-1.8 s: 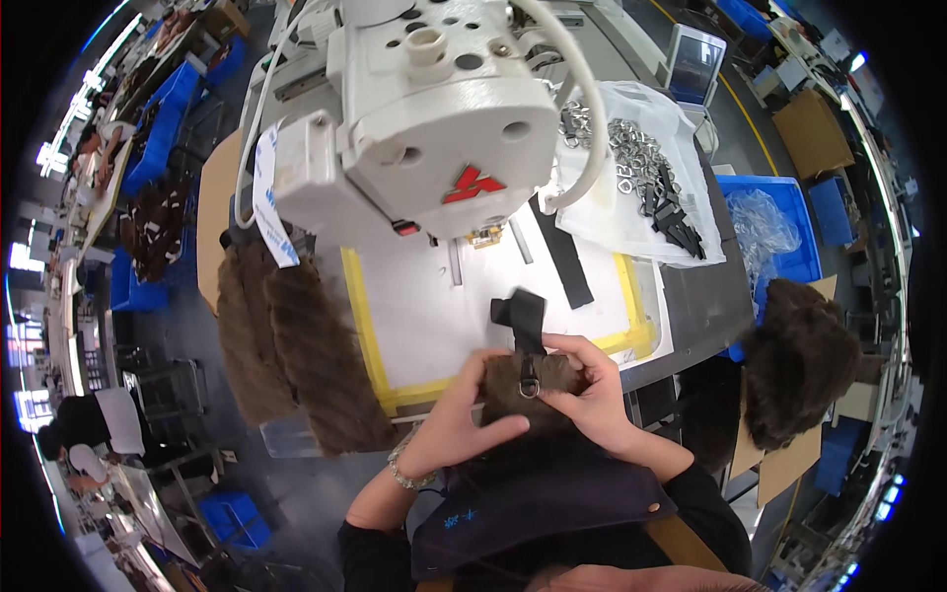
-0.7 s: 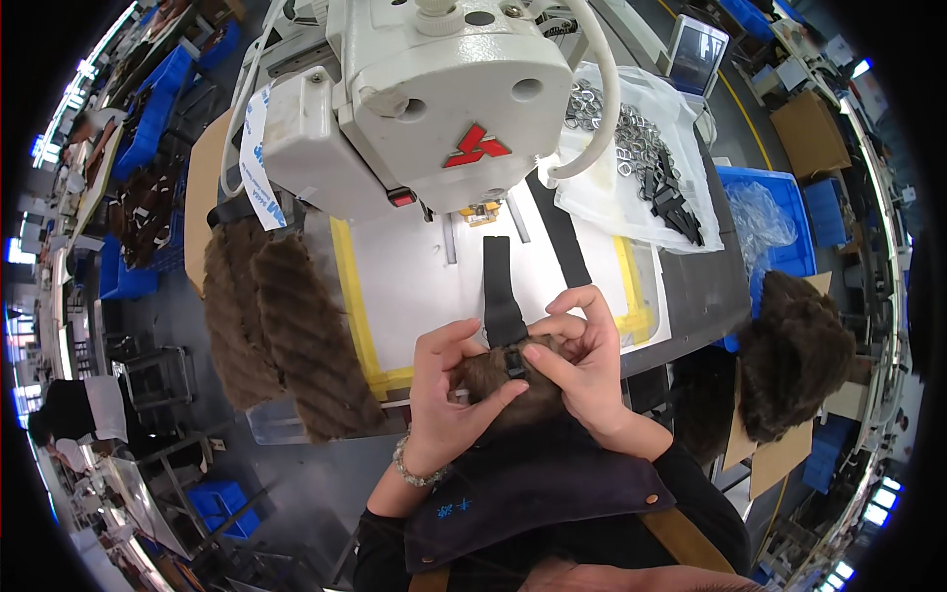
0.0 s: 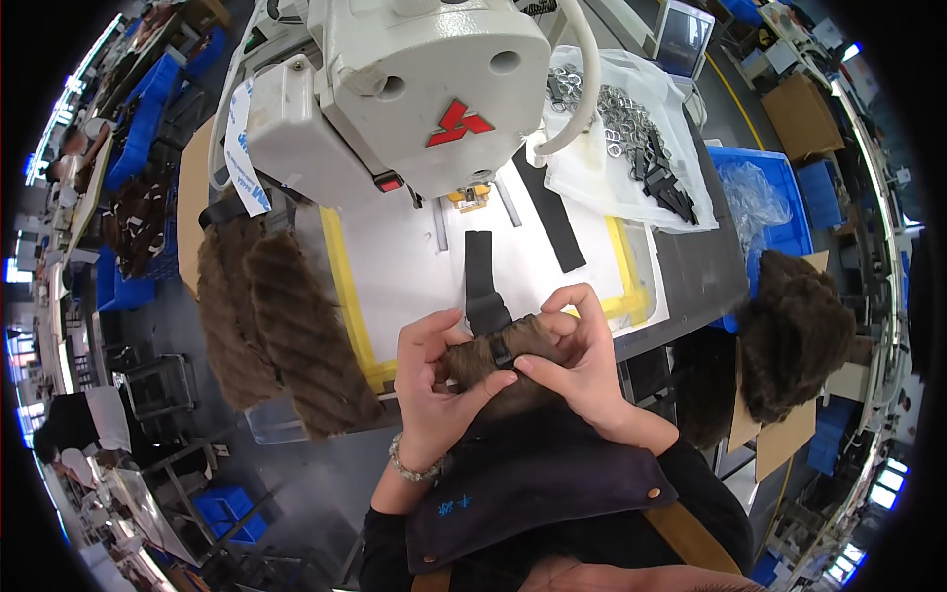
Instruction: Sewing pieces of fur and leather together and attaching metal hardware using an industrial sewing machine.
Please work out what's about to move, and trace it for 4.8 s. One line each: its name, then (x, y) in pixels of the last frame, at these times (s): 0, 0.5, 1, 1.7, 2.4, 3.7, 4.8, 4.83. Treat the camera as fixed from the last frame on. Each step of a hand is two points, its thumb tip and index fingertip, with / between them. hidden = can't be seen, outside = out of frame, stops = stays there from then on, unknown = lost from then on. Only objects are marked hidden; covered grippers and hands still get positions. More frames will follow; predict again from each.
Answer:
brown fur piece with black strap and ring: (503, 370) (510, 371) (515, 365) (342, 318) (347, 273) stops
long black leather strap: (553, 219) (553, 219) (553, 219) (553, 219) (553, 219) (562, 229) (488, 223) (484, 221)
left hand: (513, 375)/(450, 310) (517, 379)/(462, 312) (520, 377)/(470, 309) (271, 227)/(239, 189) (470, 311)/(467, 281) (554, 241)/(562, 229) (490, 274)/(496, 261) (487, 269)/(492, 255)
right hand: (515, 363)/(547, 310) (520, 368)/(559, 321) (525, 367)/(563, 317) (456, 407)/(429, 346) (578, 257)/(571, 243) (584, 256)/(583, 237) (517, 227)/(502, 215) (518, 225)/(504, 213)

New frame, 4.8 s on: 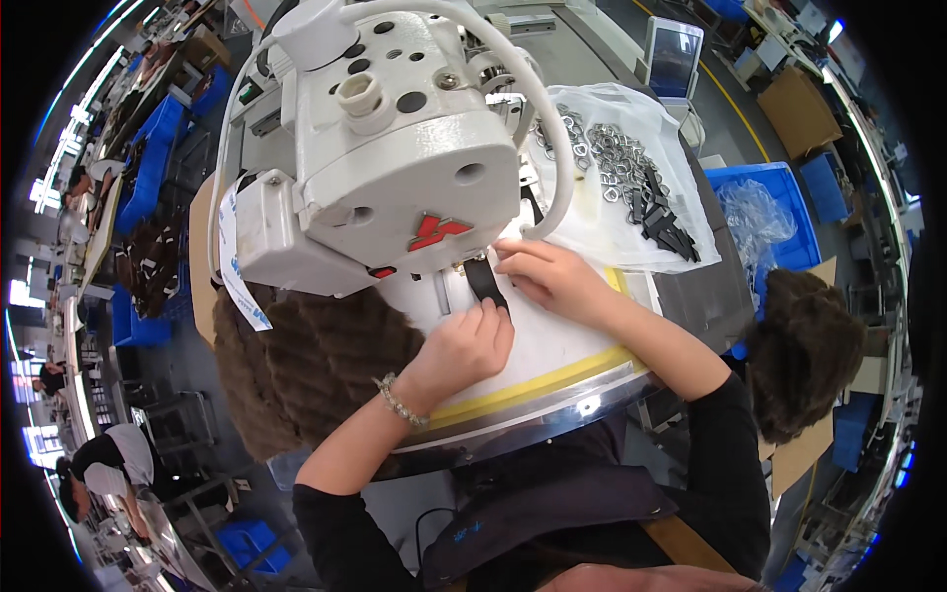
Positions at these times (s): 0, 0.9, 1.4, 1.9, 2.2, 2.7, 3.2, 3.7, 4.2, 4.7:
brown fur piece: (300, 376) (300, 376) (300, 376) (300, 376) (300, 376) (324, 403) (350, 487) (499, 406) (528, 390) (535, 397)
long black leather strap: (482, 283) (483, 266) (482, 264) (482, 266) (482, 263) hidden hidden hidden hidden hidden
left hand: (489, 326)/(494, 312) (510, 337)/(494, 281) (508, 338)/(491, 280) (511, 340)/(493, 281) (508, 339)/(494, 281) (297, 338)/(279, 296) (317, 538)/(351, 516) (475, 358)/(482, 317) (478, 364)/(506, 335) (496, 368)/(501, 348)
right hand: (517, 280)/(503, 271) (522, 275)/(515, 262) (522, 274)/(515, 261) (523, 274)/(516, 261) (522, 273)/(515, 261) (518, 289)/(510, 279) (497, 359)/(475, 364) (519, 393)/(495, 392) (549, 361)/(530, 342) (540, 353)/(515, 322)

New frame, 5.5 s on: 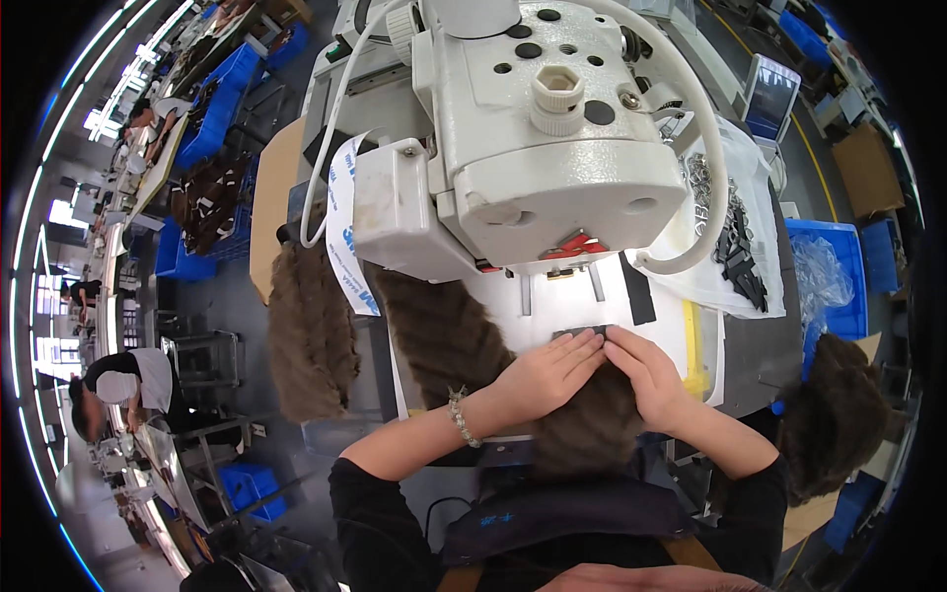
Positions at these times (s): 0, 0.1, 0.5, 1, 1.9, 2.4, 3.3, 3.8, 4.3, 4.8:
brown fur piece: (587, 407) (589, 408) (590, 407) (589, 411) (579, 385) stops
left hand: (577, 377)/(597, 350) (575, 379)/(592, 356) (564, 390)/(583, 368) (567, 383)/(578, 367) (550, 324)/(560, 303) (545, 313)/(557, 296) (541, 310)/(553, 293) (540, 309)/(549, 295) (526, 308)/(529, 303) (527, 305)/(530, 297)
right hand: (618, 379)/(605, 346) (613, 377)/(597, 341) (612, 384)/(603, 360) (607, 383)/(608, 369) (586, 326)/(587, 318) (585, 313)/(587, 309) (589, 308)/(589, 302) (592, 307)/(590, 299) stops

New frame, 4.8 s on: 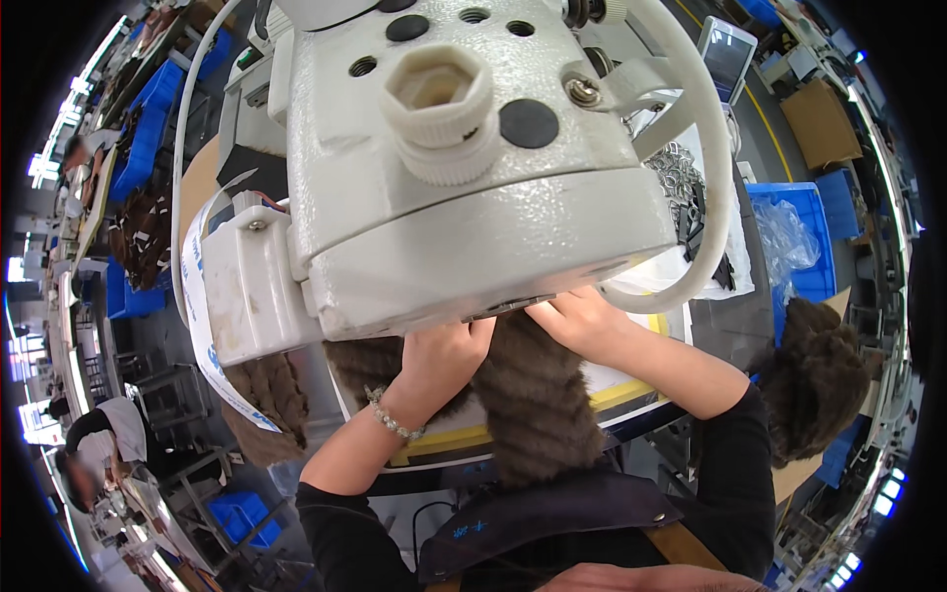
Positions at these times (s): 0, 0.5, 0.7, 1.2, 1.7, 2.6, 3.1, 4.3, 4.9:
left hand: (472, 316)/(474, 308) (469, 316)/(471, 315) (468, 315)/(471, 310) (467, 319)/(474, 300) (470, 313)/(473, 296) (467, 312)/(464, 320) (466, 314)/(463, 321) (510, 324)/(542, 297) (492, 323)/(517, 296)
right hand: (550, 311)/(540, 303) (543, 307)/(538, 307) (536, 307)/(530, 302) (539, 306)/(531, 301) (543, 312)/(538, 305) (542, 306)/(533, 293) (534, 307)/(531, 302) (541, 374)/(515, 357) (540, 371)/(515, 349)

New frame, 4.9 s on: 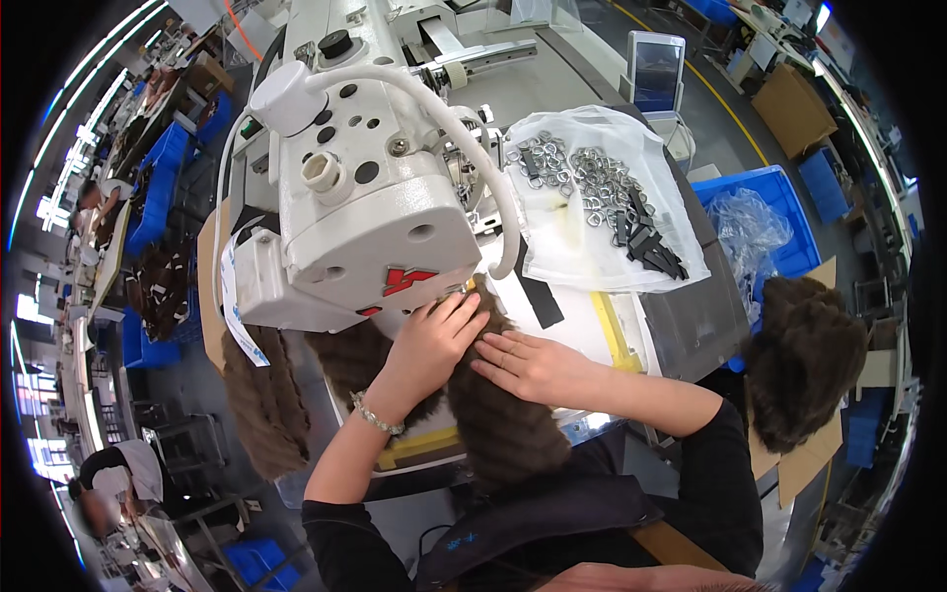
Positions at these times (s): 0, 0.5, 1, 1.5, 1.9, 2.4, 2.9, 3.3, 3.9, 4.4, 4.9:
small black leather tab: hidden hidden (631, 231) (501, 398) (497, 400) (493, 402) (488, 404) (487, 405) (460, 398) (470, 404) (473, 402)
silver metal D-ring: hidden hidden hidden hidden hidden hidden (558, 255) (519, 349) (490, 374) (482, 384) (472, 395)
left hand: (461, 338)/(480, 313) (498, 412)/(484, 324) (501, 402)/(484, 330) (485, 409)/(495, 397) (482, 404)/(500, 388) (484, 405)/(499, 395) (482, 407)/(478, 410) (479, 411)/(475, 412) (463, 397)/(449, 402) (465, 409)/(456, 415) (462, 405)/(460, 409)
right hand: (509, 378)/(483, 359) (543, 375)/(515, 355) (623, 231)/(627, 223) (507, 411)/(516, 393) (533, 310)/(538, 303) (569, 195)/(572, 188) (565, 260)/(567, 251) (528, 357)/(522, 349) (496, 374)/(491, 366) (484, 384)/(492, 377) (481, 403)/(478, 396)

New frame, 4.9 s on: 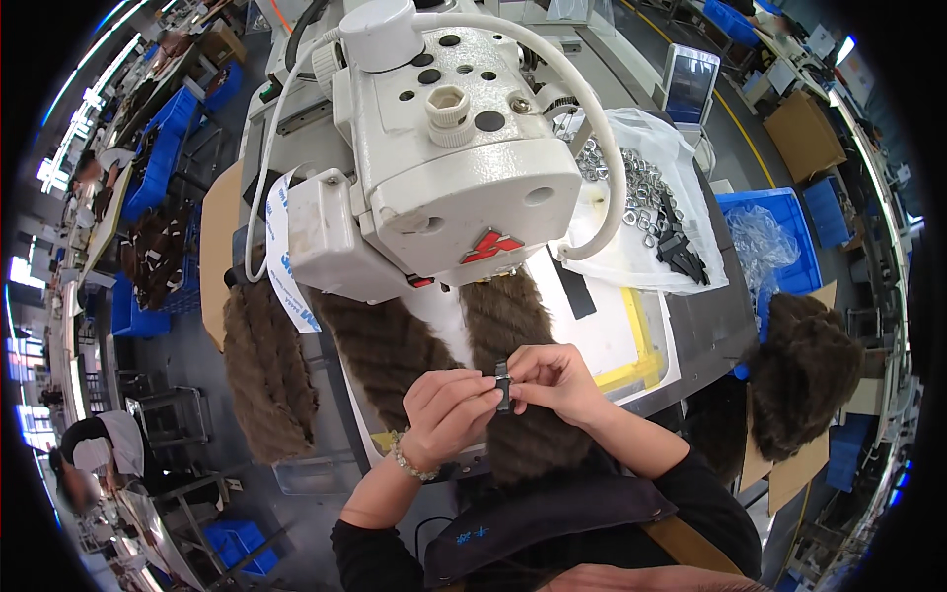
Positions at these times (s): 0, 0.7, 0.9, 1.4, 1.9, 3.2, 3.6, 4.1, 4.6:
small black leather tab: (503, 388) (500, 384) (502, 390) (505, 391) (507, 387) (503, 288) (506, 287) (516, 284) (508, 283)
left hand: (491, 391)/(493, 394) (491, 392)/(495, 388) (493, 392)/(491, 395) (493, 389)/(493, 387) (492, 383)/(497, 381) (495, 324)/(480, 270) (498, 323)/(489, 274) (495, 324)/(489, 278) (494, 326)/(492, 281)
right hand: (510, 390)/(508, 383) (508, 387)/(498, 369) (508, 397)/(500, 376) (512, 394)/(508, 384) (512, 395)/(511, 381) (507, 291)/(502, 283) (508, 295)/(503, 285) (517, 285)/(518, 276) (510, 283)/(508, 275)

